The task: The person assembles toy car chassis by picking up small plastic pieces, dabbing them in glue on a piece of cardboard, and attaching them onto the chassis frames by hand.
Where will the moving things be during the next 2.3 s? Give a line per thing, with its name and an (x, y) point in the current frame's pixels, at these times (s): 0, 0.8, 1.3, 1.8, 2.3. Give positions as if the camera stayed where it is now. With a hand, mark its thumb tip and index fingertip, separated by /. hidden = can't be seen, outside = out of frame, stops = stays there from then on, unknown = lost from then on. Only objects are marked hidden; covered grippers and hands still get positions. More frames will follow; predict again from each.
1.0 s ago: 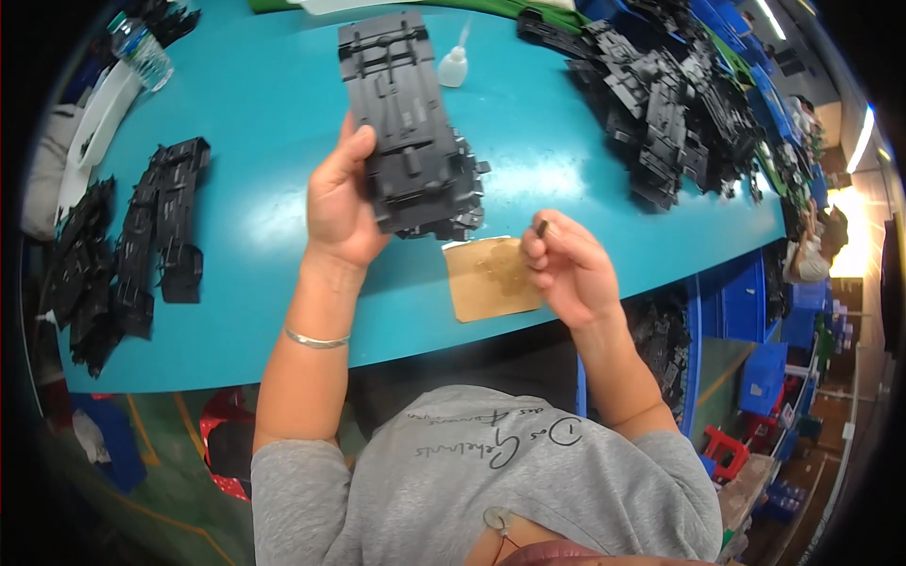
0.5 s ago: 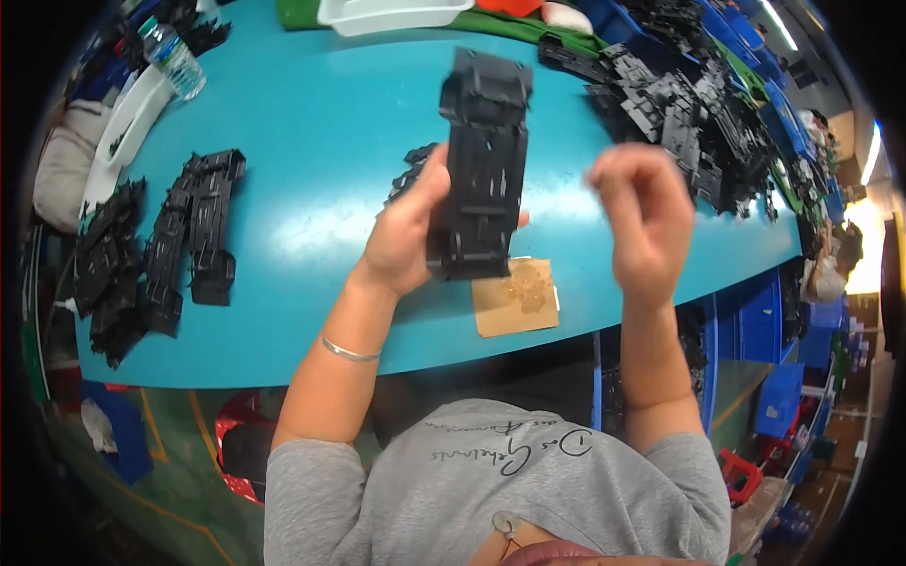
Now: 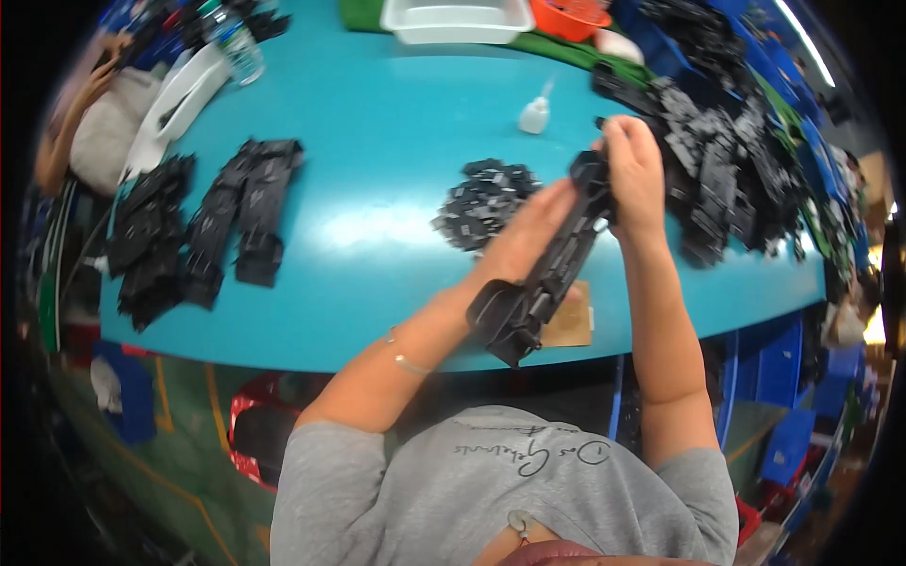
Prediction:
black toy car chassis: (552, 259) (488, 181) (498, 179) (503, 177) (509, 176)
small black plastic piece: (600, 123) (547, 274) hidden hidden hidden
left hand: (579, 280)/(569, 181) (451, 155)/(540, 172) (485, 170)/(549, 181) (496, 181)/(550, 186) (502, 185)/(541, 180)
right hand: (608, 119)/(598, 126) (541, 289)/(547, 284) (531, 292)/(535, 285) (527, 292)/(529, 287) (535, 290)/(532, 283)

